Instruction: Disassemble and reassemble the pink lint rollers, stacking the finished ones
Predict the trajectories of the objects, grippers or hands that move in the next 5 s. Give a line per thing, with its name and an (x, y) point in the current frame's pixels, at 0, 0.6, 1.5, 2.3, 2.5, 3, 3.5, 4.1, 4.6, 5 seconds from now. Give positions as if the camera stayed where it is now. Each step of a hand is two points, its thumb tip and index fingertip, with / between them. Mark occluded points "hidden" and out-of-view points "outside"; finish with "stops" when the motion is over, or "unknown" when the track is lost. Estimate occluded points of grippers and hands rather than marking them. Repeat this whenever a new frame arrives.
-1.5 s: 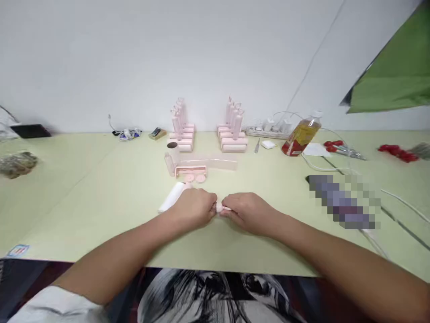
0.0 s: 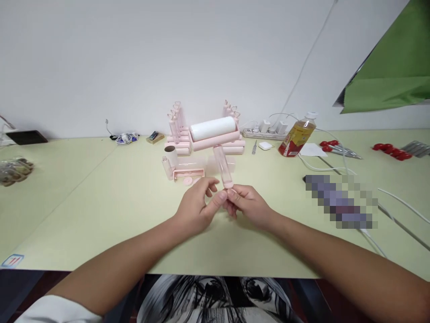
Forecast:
pink lint roller: (216, 142) (201, 155) (234, 180) (231, 177) (231, 178) (226, 174) (224, 178) (212, 121) (208, 130) (206, 129)
translucent roller cover: (228, 167) (227, 166) (242, 158) (237, 162) (236, 169) (231, 167) (227, 171) (206, 130) (205, 134) (204, 134)
left hand: (224, 195)/(221, 186) (213, 181)/(212, 181) (220, 199)/(216, 205) (218, 197)/(214, 203) (219, 198)/(213, 203) (217, 196)/(219, 189) (227, 200)/(234, 196) (236, 209)/(237, 201) (238, 217)/(241, 209) (237, 219)/(241, 211)
right hand: (225, 191)/(225, 206) (232, 178)/(230, 163) (250, 161)/(244, 153) (244, 168)/(237, 160) (240, 173)/(233, 164) (235, 180)/(234, 160) (227, 192)/(220, 186) (209, 108)/(216, 107) (208, 114)/(211, 113) (202, 118)/(206, 117)

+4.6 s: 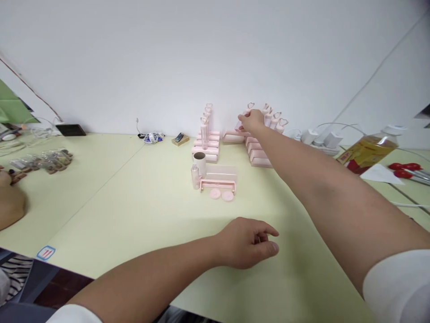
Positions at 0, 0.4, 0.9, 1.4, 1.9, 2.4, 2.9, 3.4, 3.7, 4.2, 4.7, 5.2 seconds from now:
white adhesive roll: (200, 163) (200, 163) (200, 163) (200, 164) (222, 141) (273, 207) (269, 204) (268, 212) (268, 213) (267, 225) (271, 228) (271, 228)
round pink end cap: (228, 196) (228, 196) (228, 196) (228, 196) (233, 201) (238, 206) (243, 212) (246, 215) (245, 212) (242, 203) (260, 210) (260, 213)
left hand: (279, 250)/(279, 238) (276, 252)/(279, 240) (275, 247)/(277, 239) (266, 233)/(268, 234) (229, 200)/(229, 197) (241, 220)/(236, 217) (242, 220)/(243, 211) (251, 222)/(248, 213) (246, 213)/(247, 202) (249, 197)/(243, 192) (258, 213)/(245, 212) (255, 216)/(248, 215)
right hand: (239, 117)/(243, 117) (232, 122)/(236, 121) (214, 135)/(209, 136) (203, 162)/(202, 162) (235, 130)/(234, 133) (282, 200)/(282, 204) (261, 211)/(259, 195) (260, 220)/(257, 206) (261, 221)/(257, 205) (260, 233)/(258, 220) (260, 235)/(250, 215) (260, 234)/(249, 215)

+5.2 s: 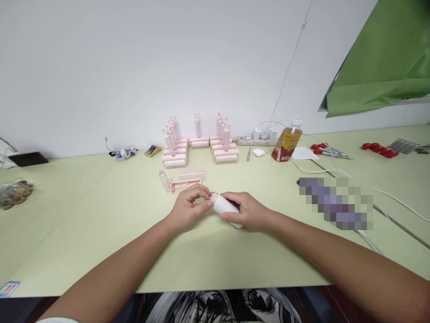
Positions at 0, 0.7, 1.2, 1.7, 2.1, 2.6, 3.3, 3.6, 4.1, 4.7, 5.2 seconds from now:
white adhesive roll: (227, 209) (227, 209) (227, 209) (226, 209) (227, 208) (231, 202) (226, 194) (226, 190) (226, 190) (227, 190) (231, 184)
round pink end cap: (214, 197) (213, 196) (215, 197) (214, 196) (215, 193) (223, 186) (241, 184) (245, 190) hidden hidden hidden
round pink end cap: hidden hidden hidden hidden hidden (196, 206) (200, 194) (202, 191) (207, 189) (209, 188) (216, 180)
left hand: (213, 202)/(210, 203) (213, 201)/(210, 201) (213, 203)/(211, 202) (211, 205)/(213, 197) (204, 201)/(195, 174) (201, 206)/(197, 196) (207, 194)/(202, 196) (205, 190)/(202, 193) (208, 195)/(206, 183) (211, 199)/(201, 176) (211, 199)/(209, 180)
right hand: (222, 217)/(214, 204) (222, 217)/(214, 203) (221, 218)/(214, 204) (222, 216)/(215, 203) (223, 213)/(218, 202) (225, 203)/(224, 177) (232, 186)/(233, 178) (233, 187)/(236, 185) (234, 188)/(232, 185) (235, 186)/(232, 184) (238, 180)/(238, 177)

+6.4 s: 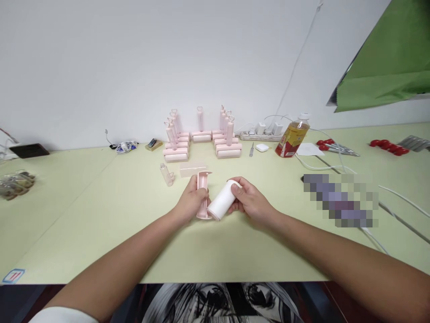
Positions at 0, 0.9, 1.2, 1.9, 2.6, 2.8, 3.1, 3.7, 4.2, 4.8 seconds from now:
white adhesive roll: (224, 199) (225, 210) (227, 212) (236, 229) (239, 231) (239, 230) (239, 229) (233, 215) (232, 215) (235, 195)
pink roller frame: (202, 196) (214, 213) (215, 216) (231, 241) (234, 243) (234, 242) (234, 240) (229, 227) (229, 227) (228, 198)
left hand: (207, 194)/(209, 177) (216, 187)/(216, 182) (219, 191)/(224, 190) (214, 220)/(215, 223) (216, 222)/(213, 223) (218, 221)/(216, 223) (226, 218)/(218, 222) (227, 215)/(227, 198) (228, 217)/(226, 200) (190, 171)/(180, 163)
right hand: (230, 182)/(229, 185) (225, 218)/(220, 190) (222, 213)/(221, 194) (232, 234)/(214, 209) (238, 236)/(221, 217) (239, 235)/(221, 217) (239, 232)/(218, 213) (233, 224)/(216, 187) (232, 227)/(215, 188) (231, 196)/(232, 171)

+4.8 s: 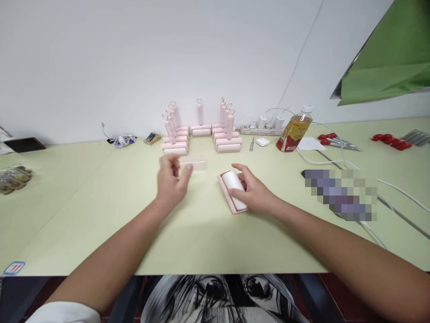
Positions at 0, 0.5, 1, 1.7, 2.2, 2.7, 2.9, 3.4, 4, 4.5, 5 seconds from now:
white adhesive roll: (234, 189) (245, 176) (242, 175) (242, 175) (242, 175) (242, 175) (242, 175) (242, 175) (242, 175) (240, 178) (243, 180)
pink roller frame: (227, 193) (237, 181) (233, 174) (233, 174) (233, 174) (233, 174) (233, 174) (233, 174) (233, 174) (235, 184) (233, 184)
clear roller handle: (164, 165) (164, 162) (201, 183) (200, 183) (196, 184) (198, 187) (197, 188) (199, 191) (199, 182) (209, 183) (215, 190)
pink heart-loop handle cap: (172, 171) (172, 171) (215, 205) (226, 190) (226, 195) (227, 201) (228, 202) (228, 208) (216, 204) hidden hidden
left hand: (189, 166)/(179, 158) (176, 170)/(170, 172) (220, 197)/(213, 201) (209, 174)/(213, 186) (213, 181)/(215, 188) (221, 188)/(215, 193) (222, 189)/(214, 193) (223, 195)/(216, 198) (220, 189)/(210, 196) (215, 186)/(208, 189) (217, 191)/(222, 197)
right hand: (230, 190)/(231, 166) (240, 174)/(243, 162) (221, 202)/(213, 186) (226, 192)/(232, 193) (220, 202)/(229, 206) (224, 207)/(229, 213) (224, 208)/(228, 214) (222, 214)/(227, 220) (222, 203)/(227, 208) (238, 179)/(239, 161) (245, 177)/(232, 163)

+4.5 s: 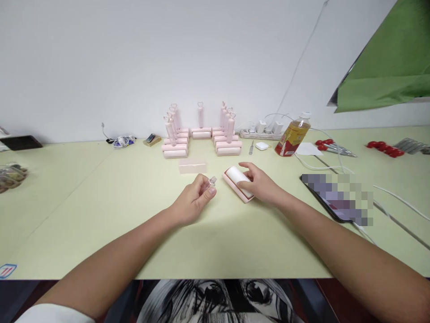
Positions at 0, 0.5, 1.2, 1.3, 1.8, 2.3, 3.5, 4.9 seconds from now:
translucent roller cover: (193, 167) (193, 167) (193, 167) (193, 167) (193, 167) (193, 167) (194, 168) (214, 174)
white adhesive roll: (240, 181) (243, 183) (240, 188) (240, 188) (238, 193) (236, 195) (206, 189) (215, 176)
pink roller frame: (234, 188) (233, 187) (229, 192) (229, 192) (230, 197) (227, 200) (214, 194) (219, 184)
clear roller handle: (209, 186) (215, 193) (218, 197) (218, 197) (217, 201) (216, 204) (234, 212) (233, 205)
left hand: (215, 189)/(208, 192) (217, 194)/(221, 200) (221, 199)/(223, 201) (220, 199)/(223, 201) (223, 204)/(222, 207) (225, 207)/(221, 211) (189, 175)/(186, 157) (207, 180)/(207, 180)
right hand: (237, 182)/(238, 165) (244, 180)/(232, 166) (240, 185)/(230, 171) (239, 186)/(231, 171) (232, 197)/(228, 176) (229, 200)/(226, 176) (219, 204)/(217, 202) (223, 191)/(219, 194)

